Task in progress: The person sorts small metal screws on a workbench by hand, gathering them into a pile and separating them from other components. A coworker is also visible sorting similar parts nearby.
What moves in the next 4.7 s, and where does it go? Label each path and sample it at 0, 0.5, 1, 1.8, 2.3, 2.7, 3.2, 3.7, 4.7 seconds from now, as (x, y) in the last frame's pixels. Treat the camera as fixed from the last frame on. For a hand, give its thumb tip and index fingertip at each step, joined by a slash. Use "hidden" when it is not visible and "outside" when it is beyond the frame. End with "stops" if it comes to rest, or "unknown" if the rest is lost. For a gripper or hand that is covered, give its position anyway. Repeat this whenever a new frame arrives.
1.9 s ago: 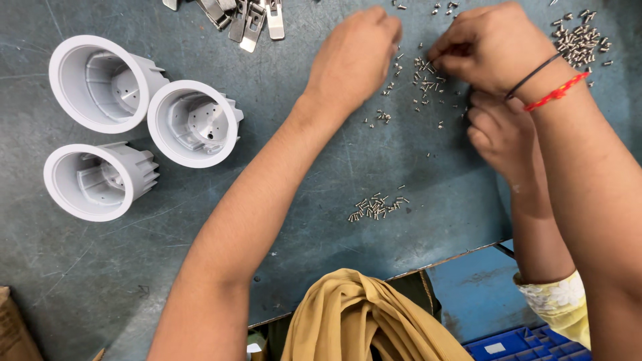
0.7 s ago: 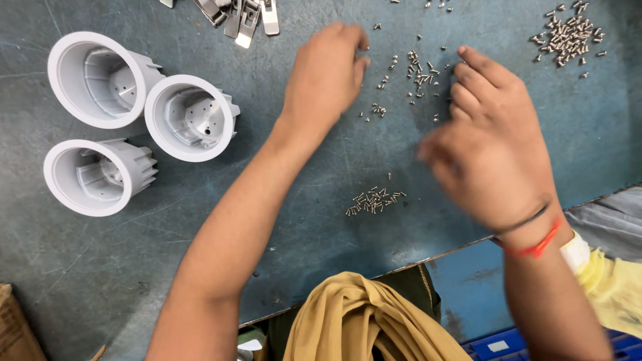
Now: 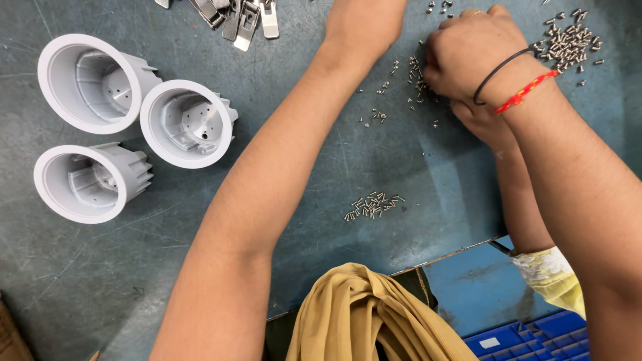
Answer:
right hand: (436, 71)/(447, 64) (442, 48)/(448, 38) (423, 74)/(432, 69) (385, 194)/(389, 186) (415, 139)/(416, 138) (382, 105)/(389, 102) (386, 219)/(390, 205) (372, 250)/(373, 216) (381, 130)/(384, 117)

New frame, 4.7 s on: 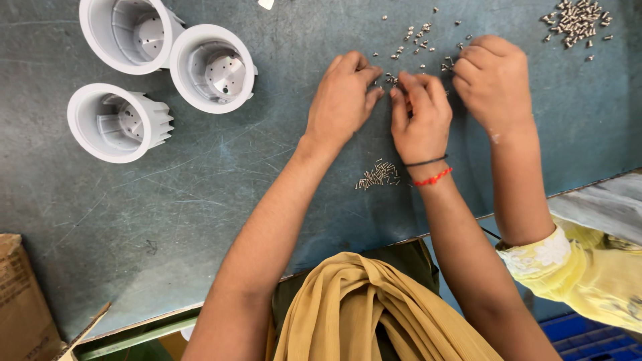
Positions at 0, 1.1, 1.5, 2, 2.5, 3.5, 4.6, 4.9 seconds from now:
left hand: (378, 94)/(379, 72) (344, 50)/(344, 36) (355, 40)/(351, 26) (352, 50)/(350, 39) (353, 46)/(351, 36) (355, 47)/(353, 36) (359, 48)/(357, 36) (350, 37)/(351, 26)
right hand: (397, 93)/(402, 80) (404, 97)/(405, 90) (393, 106)/(396, 106) (411, 100)/(409, 92) (409, 129)/(409, 122) (415, 115)/(416, 108) (402, 120)/(413, 103) (396, 100)/(403, 75)

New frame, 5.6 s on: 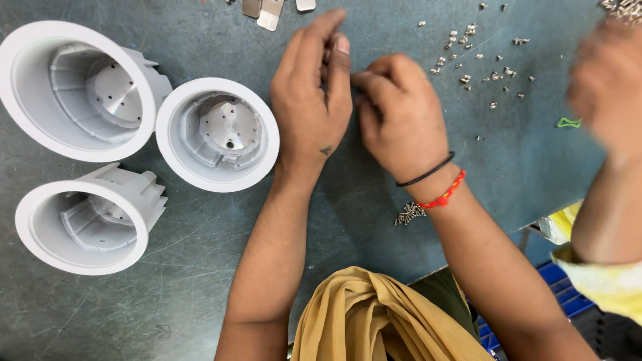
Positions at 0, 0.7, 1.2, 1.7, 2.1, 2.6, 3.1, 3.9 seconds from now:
left hand: (342, 40)/(342, 18) (367, 78)/(386, 56) (315, 60)/(350, 42) (319, 66)/(352, 48) (315, 65)/(347, 44) (317, 61)/(350, 44) (320, 60)/(353, 44) (313, 60)/(346, 43)
right hand: (367, 100)/(359, 80) (472, 145)/(467, 135) (469, 162)/(472, 152) (490, 64)/(492, 55) (506, 73)/(504, 65) (502, 157)/(502, 147) (487, 82)/(484, 67) (486, 71)/(492, 69)

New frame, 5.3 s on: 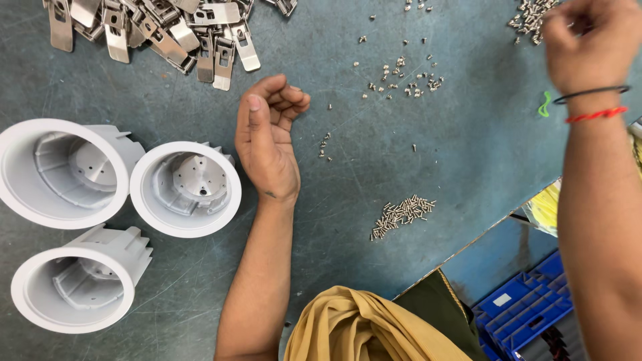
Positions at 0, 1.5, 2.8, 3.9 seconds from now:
left hand: (249, 101)/(280, 82) (253, 107)/(281, 84) (432, 35)/outside (368, 229)/(314, 171)
right hand: (557, 33)/(552, 29) (446, 176)/(429, 165) (423, 18)/outside (434, 178)/(467, 117)

